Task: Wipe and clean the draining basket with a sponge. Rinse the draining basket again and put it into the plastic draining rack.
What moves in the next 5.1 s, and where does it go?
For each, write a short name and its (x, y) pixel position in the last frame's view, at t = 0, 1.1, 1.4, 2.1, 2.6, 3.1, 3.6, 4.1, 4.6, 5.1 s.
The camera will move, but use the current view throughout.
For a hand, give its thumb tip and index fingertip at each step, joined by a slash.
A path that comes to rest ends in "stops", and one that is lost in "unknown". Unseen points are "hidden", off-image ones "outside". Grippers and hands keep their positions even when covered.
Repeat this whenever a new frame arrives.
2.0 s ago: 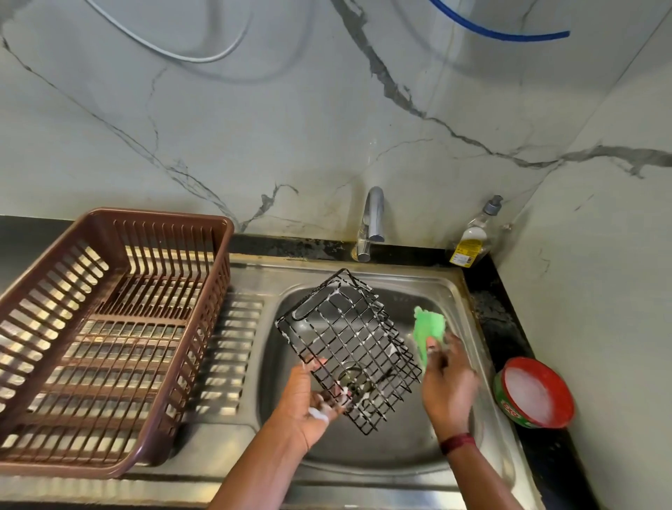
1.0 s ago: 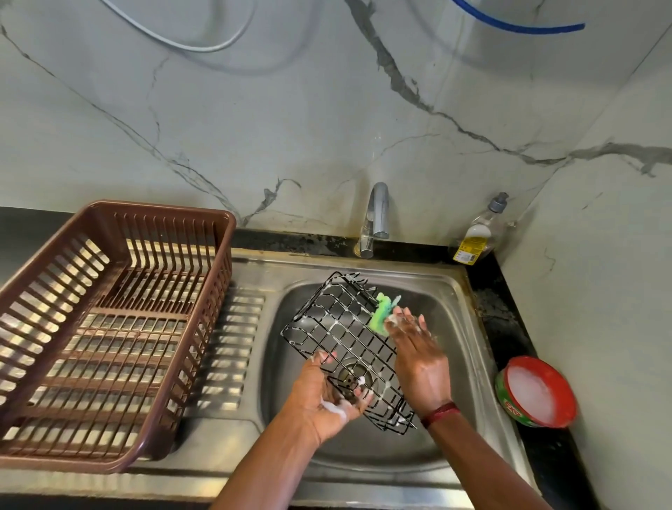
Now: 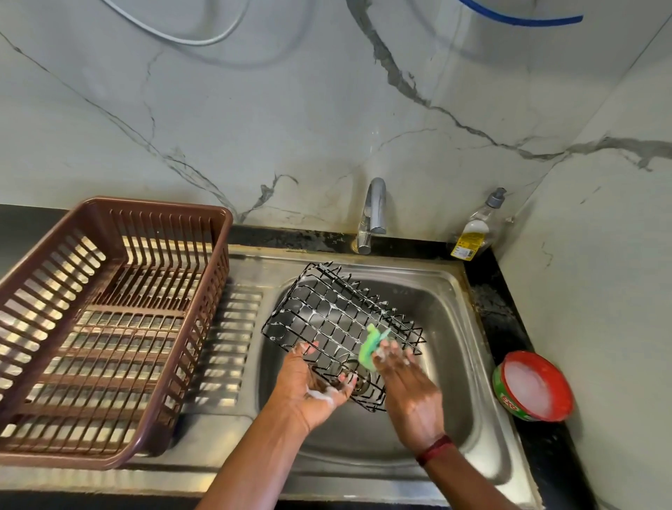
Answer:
black wire draining basket: (342, 333) (336, 334) (337, 335) (339, 343) (333, 348) (337, 349) (339, 349) (344, 347) (340, 330) (341, 332)
green sponge: (372, 346) (419, 335) (405, 326) (549, 382) (533, 381) (540, 386) (558, 379) (543, 374) stops
left hand: (321, 345)/(327, 356) (312, 354)/(320, 359) (319, 355)/(324, 360) (322, 358)/(322, 364) (318, 356)/(316, 366) (323, 361)/(321, 370) (329, 358)/(325, 364) (333, 348)/(329, 362) (323, 332)/(325, 347) (328, 332)/(328, 346)
right hand: (403, 376)/(379, 359) (439, 355)/(428, 339) (418, 365)/(406, 345) (566, 379)/(572, 380) (545, 378)/(555, 379) (555, 384)/(549, 391) (501, 364)/(503, 353) (410, 305)/(406, 295) (364, 261)/(370, 241) (347, 259)/(350, 233)

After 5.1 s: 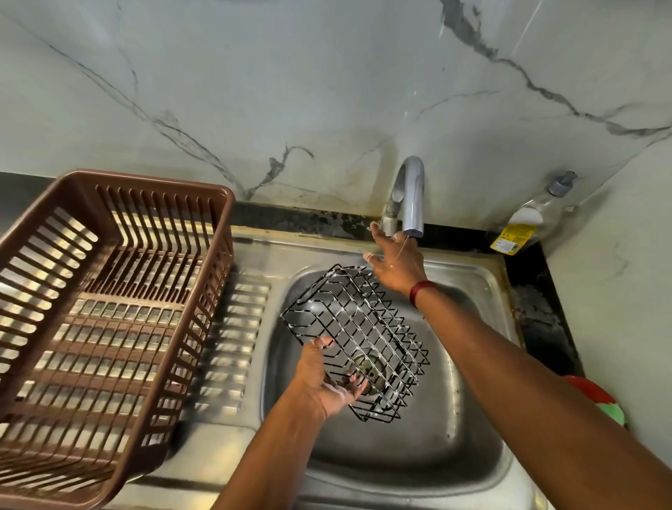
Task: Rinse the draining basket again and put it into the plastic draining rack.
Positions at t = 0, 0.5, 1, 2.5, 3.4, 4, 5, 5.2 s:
black wire draining basket: (357, 341) (354, 341) (360, 347) (373, 341) (382, 332) (391, 323) (343, 290) (336, 290)
left hand: (342, 341)/(342, 354) (341, 342)/(341, 357) (348, 344)/(348, 359) (344, 333)/(352, 356) (347, 302)/(365, 333) (354, 315)/(386, 339) (354, 333)/(373, 337) (338, 329)/(364, 330)
right hand: (368, 251)/(373, 220) (371, 260)/(364, 255) (373, 275)/(373, 274) (381, 248)/(372, 251) (366, 280)/(385, 239) (345, 299)/(361, 249) (339, 275)/(366, 239) (344, 276)/(369, 242)

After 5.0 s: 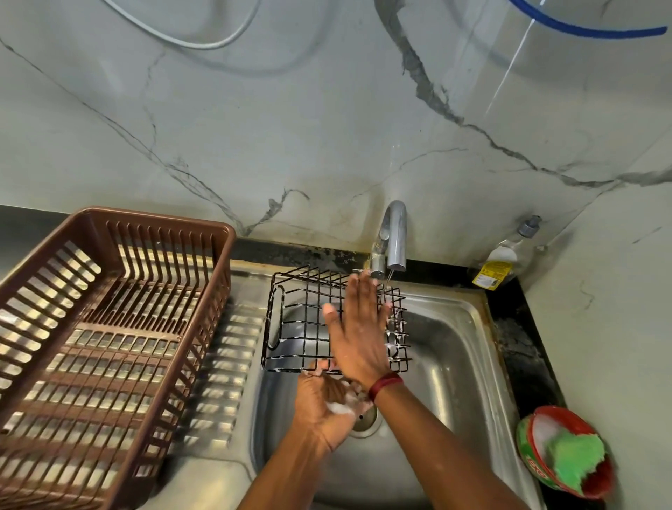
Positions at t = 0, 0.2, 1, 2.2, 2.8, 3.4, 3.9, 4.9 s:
black wire draining basket: (334, 321) (328, 321) (322, 323) (315, 315) (335, 329) (342, 343) (345, 367) (324, 337)
left hand: (344, 362)/(363, 366) (330, 359)/(354, 360) (331, 365)/(333, 367) (318, 344)/(327, 335) (326, 354)/(333, 367) (329, 358)/(335, 371) (333, 372)/(327, 388) (299, 349)/(311, 365)
right hand: (331, 305)/(355, 273) (336, 306)/(359, 276) (371, 303)/(399, 283) (377, 332)/(388, 303) (375, 255)/(348, 279) (358, 260)/(348, 277) (366, 279)/(359, 278) (385, 303)/(374, 305)

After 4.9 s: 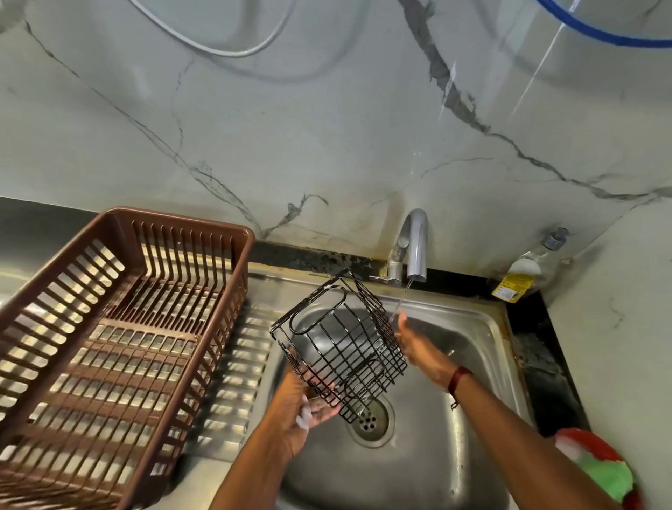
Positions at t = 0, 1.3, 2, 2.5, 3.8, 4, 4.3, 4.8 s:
black wire draining basket: (340, 345) (336, 343) (337, 341) (339, 341) (424, 383) (420, 401) (417, 406) (410, 413)
left hand: (315, 356)/(325, 372) (301, 358)/(318, 376) (308, 363)/(318, 377) (309, 361)/(328, 378) (359, 285)/(373, 284) (393, 278)/(412, 291) (430, 292)/(433, 318) (450, 275)/(451, 298)
right hand: (402, 312)/(390, 314) (391, 300)/(376, 302) (411, 299)/(378, 298) (391, 288)/(366, 285) (428, 333)/(447, 363) (423, 354)/(432, 372) (418, 365)/(420, 375) (414, 374)/(412, 379)

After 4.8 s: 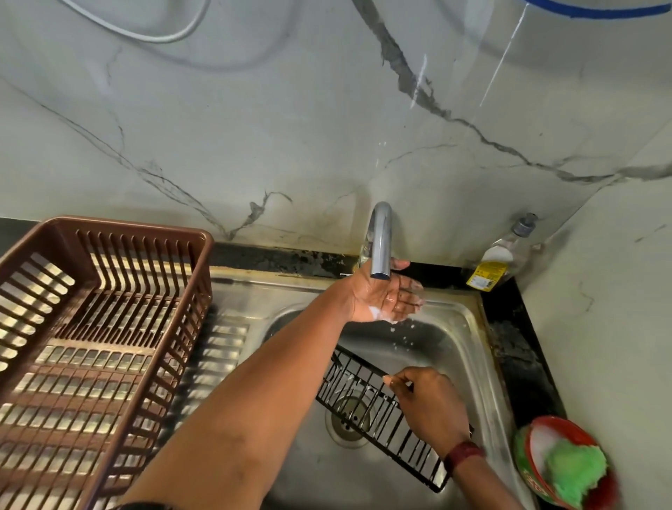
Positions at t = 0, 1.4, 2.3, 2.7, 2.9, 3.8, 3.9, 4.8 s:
black wire draining basket: (384, 415) (387, 389) (356, 358) (356, 366) (344, 361) (333, 358) (333, 355) (349, 352)
left hand: (418, 269)/(422, 292) (367, 356)/(375, 322) (326, 353)/(307, 327) (327, 357)/(309, 332) (318, 358)/(298, 335) (307, 367)/(303, 353) (306, 368)/(303, 360) (341, 329)/(301, 305)
right hand: (387, 374)/(386, 379) (379, 333)/(392, 348) (369, 298)/(367, 280) (328, 325)/(336, 286) (372, 315)/(381, 289) (386, 290)/(360, 295) (375, 296)/(356, 307) (357, 290)/(347, 299)

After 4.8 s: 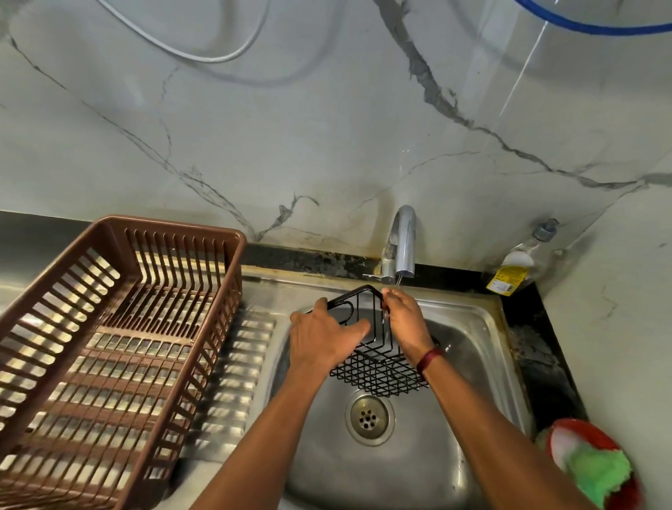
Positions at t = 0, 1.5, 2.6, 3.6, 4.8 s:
black wire draining basket: (373, 347) (368, 347) (369, 349) (378, 368) (371, 359)
left hand: (366, 324)/(327, 302) (349, 317)/(311, 302) (343, 334)/(318, 327) (355, 342)/(335, 353) (344, 349)/(343, 361)
right hand: (381, 289)/(370, 296) (355, 319)/(355, 283) (415, 308)/(417, 325) (370, 320)/(370, 293) (389, 300)/(381, 289)

